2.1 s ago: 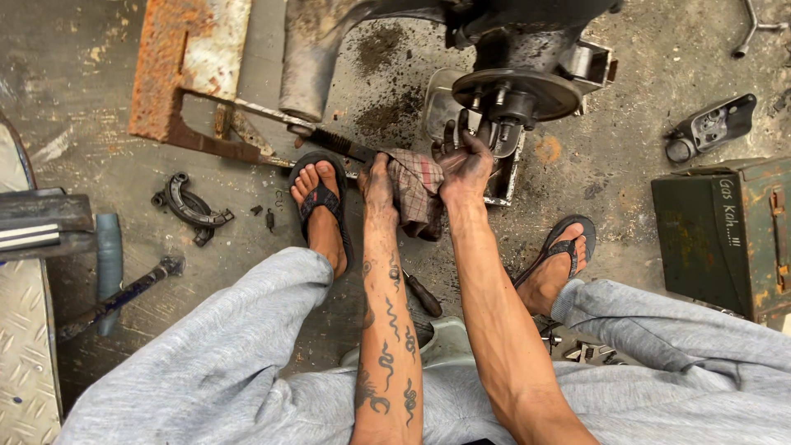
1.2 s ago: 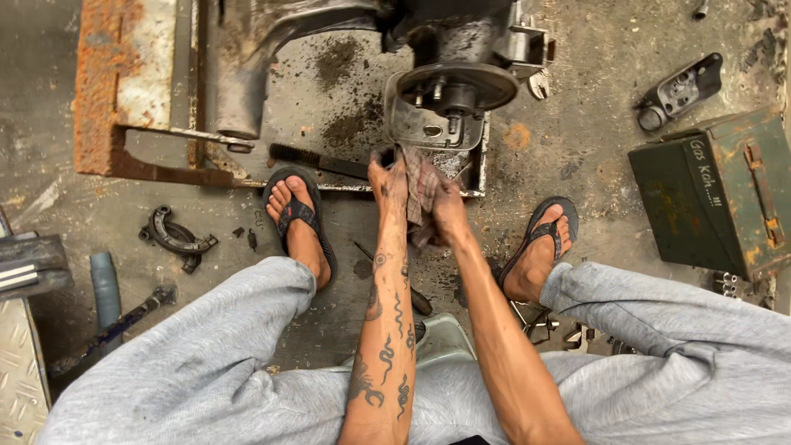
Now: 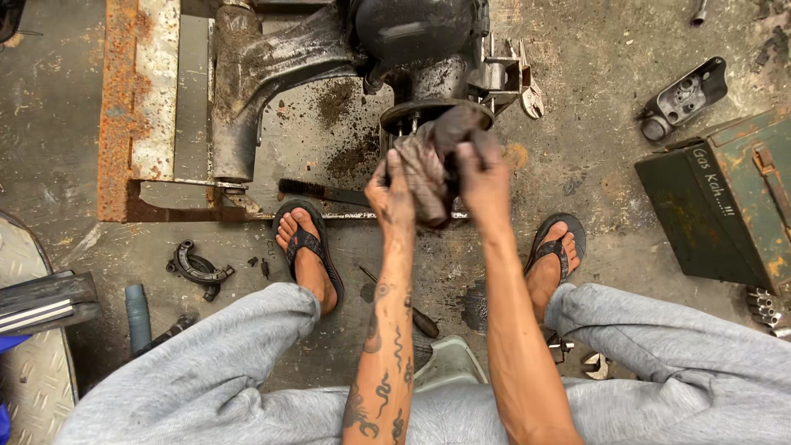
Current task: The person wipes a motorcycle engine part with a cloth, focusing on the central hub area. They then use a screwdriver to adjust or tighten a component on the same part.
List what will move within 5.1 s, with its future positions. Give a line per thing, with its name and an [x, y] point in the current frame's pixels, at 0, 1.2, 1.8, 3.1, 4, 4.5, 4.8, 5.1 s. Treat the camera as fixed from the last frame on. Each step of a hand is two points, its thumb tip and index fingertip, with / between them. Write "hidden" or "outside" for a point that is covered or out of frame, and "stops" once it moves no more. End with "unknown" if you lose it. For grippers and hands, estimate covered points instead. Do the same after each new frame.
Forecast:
dirty plaid cloth: [431, 161] [431, 147] [431, 161] [429, 168] [427, 224] [417, 192] [418, 198] [420, 213]
left hand: [397, 152]/[409, 156] [415, 165]/[415, 166] [418, 175]/[418, 170] [428, 172]/[427, 168] [432, 205]/[406, 221] [394, 158]/[400, 166] [416, 169]/[418, 196] [409, 172]/[412, 177]
right hand: [459, 140]/[454, 138] [436, 169]/[434, 145] [433, 188]/[434, 169] [438, 171]/[434, 192] [477, 176]/[470, 184] [445, 155]/[445, 160] [437, 167]/[433, 173] [451, 180]/[440, 186]

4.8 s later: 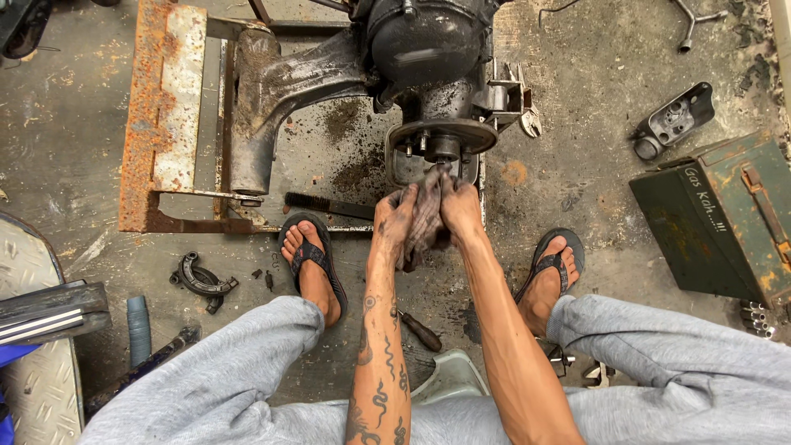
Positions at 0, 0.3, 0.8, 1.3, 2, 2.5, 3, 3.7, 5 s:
dirty plaid cloth: [425, 214] [427, 229] [442, 166] [440, 172] [437, 221] [438, 216] [441, 188] [426, 208] [459, 214]
left hand: [424, 186]/[426, 212] [417, 189]/[418, 194] [433, 184]/[433, 164] [431, 194]/[429, 175] [417, 193]/[417, 192] [436, 214]/[439, 209] [433, 188]/[420, 186] [424, 201]/[417, 211] [444, 214]/[435, 216]
right hand: [443, 185]/[439, 190] [457, 197]/[446, 203] [450, 168]/[452, 161] [449, 173]/[450, 161] [484, 198]/[480, 181] [438, 227]/[435, 224] [414, 197]/[411, 196] [415, 219]/[410, 216] [471, 204]/[473, 199]

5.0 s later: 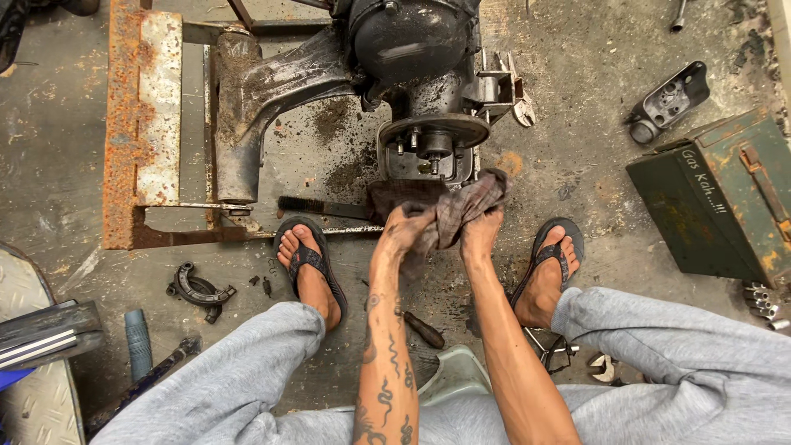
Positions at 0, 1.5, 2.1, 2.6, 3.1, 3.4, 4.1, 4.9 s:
dirty plaid cloth: [455, 208] [416, 217] [420, 214] [384, 225] [395, 200] [405, 218] [399, 222] [428, 221]
left hand: [439, 209]/[431, 212] [400, 200]/[408, 209] [403, 197]/[412, 206] [366, 207]/[359, 220] [369, 186]/[368, 203] [401, 195]/[400, 209] [396, 181]/[391, 201] [420, 192]/[420, 206]
right hand: [467, 197]/[469, 192] [441, 169]/[444, 160] [447, 157]/[435, 169] [409, 197]/[408, 203] [411, 190]/[409, 205] [421, 181]/[417, 204] [427, 177]/[421, 195] [454, 171]/[447, 171]

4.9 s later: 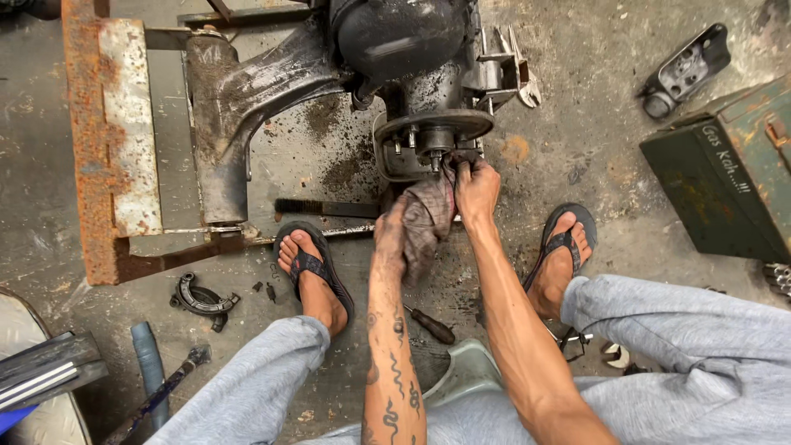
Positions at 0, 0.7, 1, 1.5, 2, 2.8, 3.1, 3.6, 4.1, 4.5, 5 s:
dirty plaid cloth: [426, 220] [403, 227] [399, 216] [412, 232] [415, 225] [416, 219] [412, 226] stops
left hand: [416, 191]/[417, 204] [392, 196]/[390, 209] [380, 186]/[389, 197] [399, 209]/[401, 218] [401, 194]/[389, 206] [397, 185]/[402, 185] [394, 193]/[402, 193] [398, 191]/[405, 196] stops
right hand: [452, 164]/[444, 165] [421, 186]/[406, 195] [418, 168]/[407, 177] [424, 195]/[420, 215] [423, 181]/[424, 187] [424, 177]/[420, 189] [437, 173]/[423, 184] [427, 177]/[421, 188] [424, 175]/[414, 188] [429, 176]/[421, 188] [428, 173]/[419, 182]

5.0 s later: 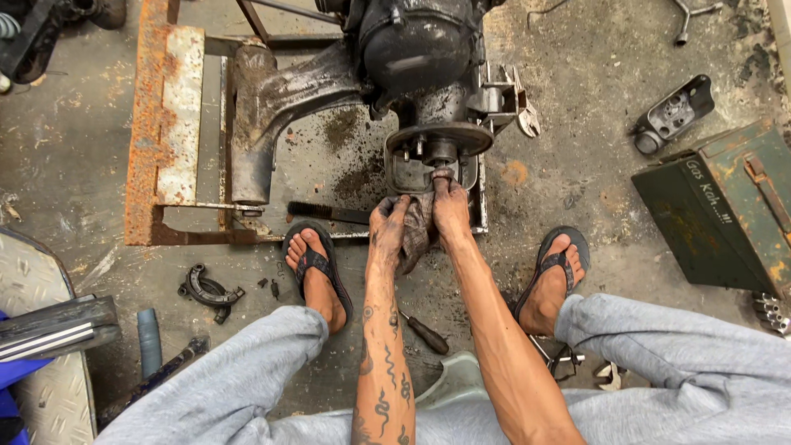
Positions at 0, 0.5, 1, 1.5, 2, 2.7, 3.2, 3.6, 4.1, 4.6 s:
dirty plaid cloth: [417, 230] [422, 217] [415, 247] [433, 217] [440, 217] [446, 219] [441, 222] [440, 223] [443, 220] [445, 230]
small round metal nut: [441, 174] hidden hidden hidden [467, 202] [484, 166] [481, 169] [485, 173] [491, 177] hidden
left hand: [408, 194]/[410, 203] [413, 194]/[419, 202] [411, 203]/[415, 212] [425, 195]/[429, 208] [430, 200]/[431, 210] [442, 200]/[434, 209] [435, 203]/[432, 211] [434, 204]/[427, 212] [428, 206]/[429, 213] [452, 210]/[445, 218]
right hand: [435, 180]/[427, 189] [424, 184]/[418, 180] [425, 184]/[421, 174] [451, 193]/[456, 171] [462, 206]/[460, 197] [473, 168]/[462, 171] [475, 165]/[470, 163] [465, 164]/[467, 160] [486, 171]/[489, 168] [462, 183]/[463, 162]

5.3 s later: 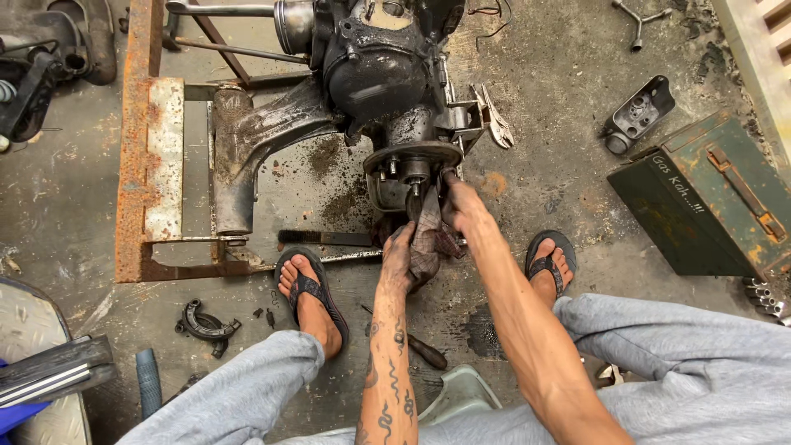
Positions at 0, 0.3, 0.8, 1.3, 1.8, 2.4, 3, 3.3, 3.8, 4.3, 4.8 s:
dirty plaid cloth: [426, 237] [424, 238] [427, 243] [424, 239] [444, 258] [506, 288] hidden hidden hidden hidden hidden
small round metal nut: hidden hidden hidden hidden [452, 228] [525, 165] [485, 48] [447, 40] [440, 27] hidden hidden
blue-handled screwdriver: hidden hidden hidden hidden hidden hidden outside outside outside outside [545, 86]
left hand: [425, 213]/[415, 226] [420, 222]/[429, 228] [418, 223]/[421, 230] [417, 218]/[414, 226] [444, 228]/[446, 224] [532, 154]/[525, 155] [481, 47]/[474, 53] [449, 39]/[441, 54] [447, 12]/[444, 23] [474, 21]/[470, 38] [551, 100]/[537, 111]
right hand: [437, 169]/[433, 177] [437, 174]/[428, 176] [444, 173]/[445, 169] [448, 177]/[446, 177] [445, 230]/[446, 224] [528, 182]/[521, 181] [492, 29]/[485, 42] [456, 24]/[449, 32] outside [484, 35]/[479, 40] [553, 170]/[563, 169]

